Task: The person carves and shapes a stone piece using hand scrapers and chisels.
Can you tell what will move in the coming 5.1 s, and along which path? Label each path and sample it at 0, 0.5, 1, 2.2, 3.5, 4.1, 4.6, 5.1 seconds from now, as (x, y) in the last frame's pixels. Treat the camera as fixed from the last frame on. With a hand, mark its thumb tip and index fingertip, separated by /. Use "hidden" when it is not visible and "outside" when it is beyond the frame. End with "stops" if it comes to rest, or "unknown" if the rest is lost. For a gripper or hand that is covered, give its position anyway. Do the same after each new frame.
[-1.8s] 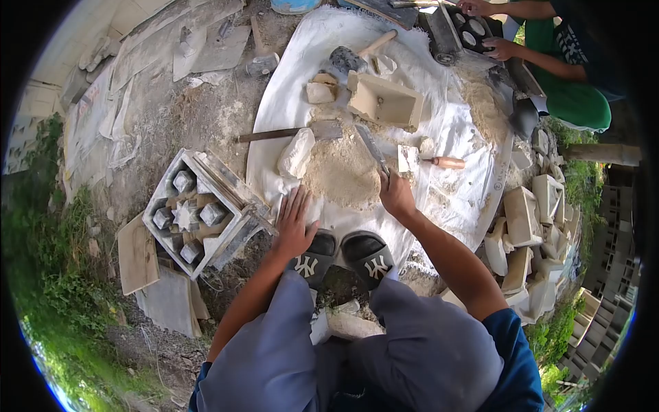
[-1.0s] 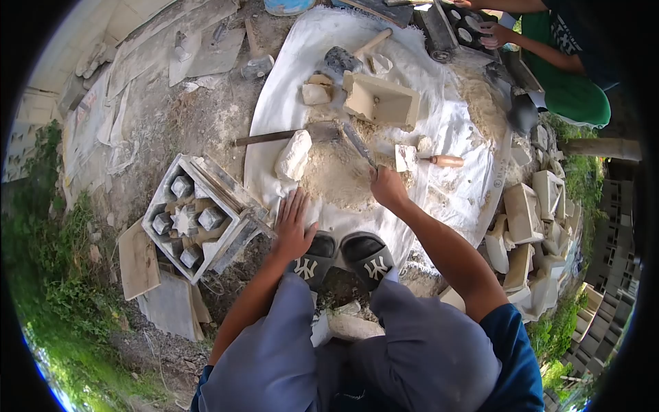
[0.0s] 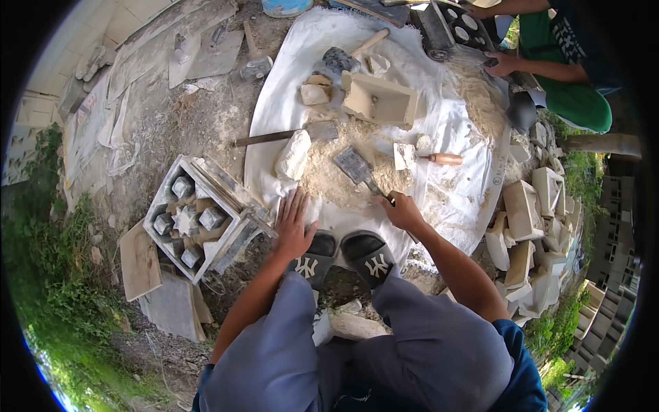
long flat-bladed metal scraper: (372, 185) (403, 188) (434, 171) (395, 204) (390, 194) (394, 193) (398, 188) (407, 190)
right hand: (378, 197)/(388, 204) (411, 202)/(418, 221) (436, 184)/(434, 207) (404, 217)/(406, 233) (399, 211)/(402, 225) (401, 211)/(402, 226) (405, 206)/(406, 219) (412, 209)/(413, 222)

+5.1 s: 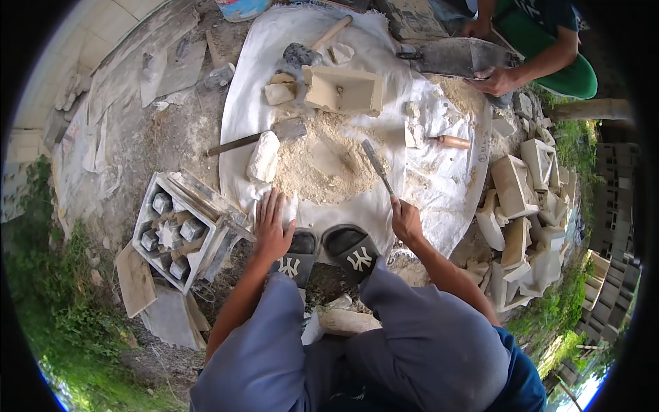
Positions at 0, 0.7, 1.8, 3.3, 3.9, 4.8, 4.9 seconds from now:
long flat-bladed metal scraper: (384, 178) (397, 185) (385, 175) (354, 147) (340, 141) (351, 165) (348, 163)
right hand: (391, 197)/(394, 210) (404, 199)/(404, 214) (392, 192)/(397, 208) (361, 153)/(374, 171) (349, 154)/(362, 173) (357, 174)/(367, 191) (357, 172)/(368, 189)

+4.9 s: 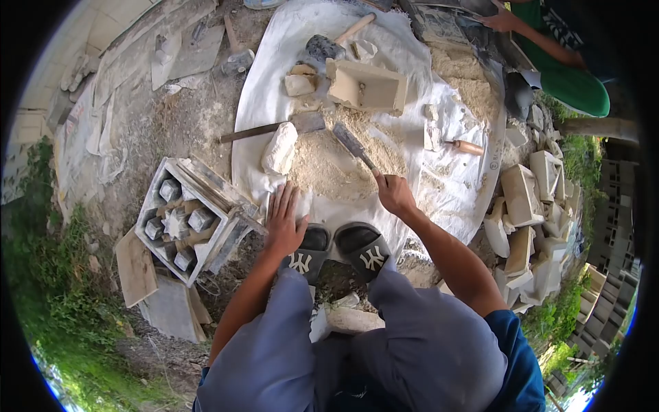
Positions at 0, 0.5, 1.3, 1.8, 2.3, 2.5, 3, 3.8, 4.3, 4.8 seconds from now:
long flat-bladed metal scraper: (367, 161) (371, 164) (374, 175) (378, 174) (382, 174) (379, 170) (376, 165) (350, 161) (342, 171) (336, 168)
right hand: (376, 170)/(384, 188) (380, 175)/(388, 192) (384, 190)/(391, 204) (387, 190)/(393, 202) (388, 193)/(395, 202) (386, 193)/(392, 201) (385, 183)/(392, 190) (364, 178)/(374, 184) (359, 185)/(371, 190) (355, 184)/(367, 188)

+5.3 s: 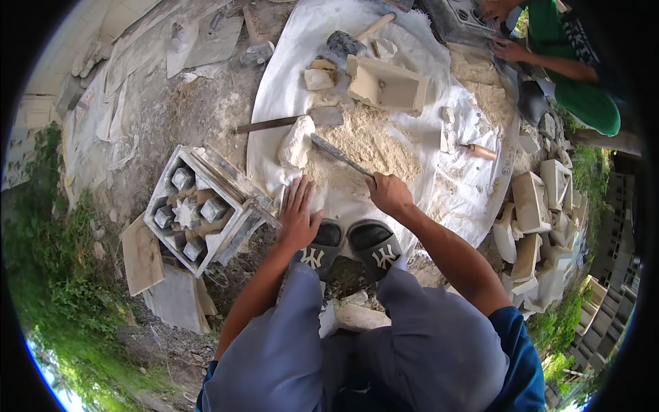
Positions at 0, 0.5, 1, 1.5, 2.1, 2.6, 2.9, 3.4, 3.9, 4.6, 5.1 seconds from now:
long flat-bladed metal scraper: (349, 163) (346, 177) (343, 186) (341, 192) (341, 193) (347, 192) (351, 185) (358, 182) (431, 172) (434, 167) (434, 167)
small trowel with wooden handle: (461, 145) (461, 145) (461, 145) (461, 145) (461, 145) (461, 145) (461, 145) (461, 145) (461, 145) (460, 148) (451, 201)
left hand: (322, 211)/(312, 182) (321, 211)/(309, 180) (320, 211)/(303, 182) (319, 213)/(302, 184) (309, 213)/(304, 192) (307, 211)/(304, 193) (307, 212)/(303, 195) (309, 212)/(306, 196) (322, 201)/(307, 173) (322, 202)/(318, 178) (321, 204)/(317, 179)
right hand: (366, 178)/(377, 184) (363, 191)/(375, 196) (367, 201)/(379, 202) (364, 203)/(375, 203) (365, 202)/(377, 202) (368, 204)/(380, 204) (369, 199)/(380, 199) (373, 194)/(386, 203) (430, 187)/(436, 205) (473, 158)/(469, 152) (457, 208)/(452, 192)

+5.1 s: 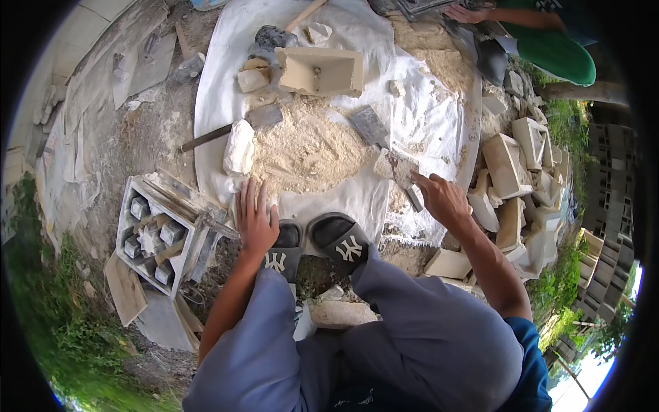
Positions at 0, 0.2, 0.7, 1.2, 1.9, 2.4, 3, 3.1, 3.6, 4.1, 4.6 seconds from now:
small trowel with wooden handle: (412, 179) (407, 182) (377, 168) (344, 134) (348, 133) (340, 100) (334, 108) (333, 117) (324, 103) (342, 122) (334, 132)
right hand: (419, 186)/(411, 169) (417, 190)/(418, 192) (380, 173)/(381, 176) (360, 154)/(343, 126) (358, 158)/(353, 130) (353, 132)/(340, 98) (344, 142)/(334, 109) (347, 150)/(334, 118) (338, 135)/(324, 102) (348, 150)/(341, 121) (336, 163)/(335, 131)

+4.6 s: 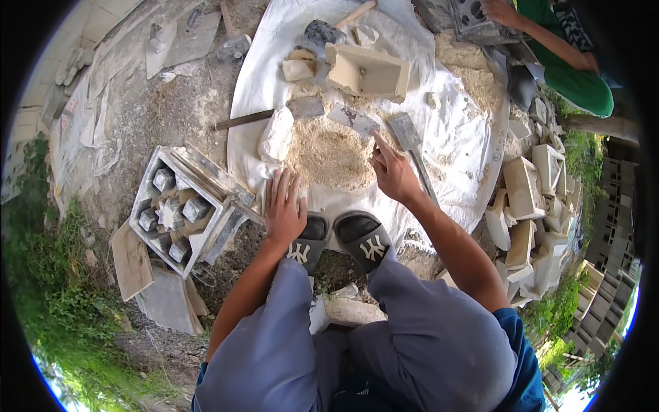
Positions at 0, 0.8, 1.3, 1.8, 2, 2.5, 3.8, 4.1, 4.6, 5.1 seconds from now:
small trowel with wooden handle: (375, 133) (359, 131) (364, 132) (369, 131) (367, 134) (346, 161) (347, 165) (396, 140) (429, 179) (434, 206)
right hand: (373, 162)/(376, 132) (365, 162)/(360, 129) (372, 153)/(364, 133) (372, 153)/(368, 132) (371, 154)/(366, 134) (358, 181)/(345, 161) (355, 189)/(349, 165) (391, 160)/(403, 145) (440, 181)/(439, 177) (417, 168)/(427, 168)

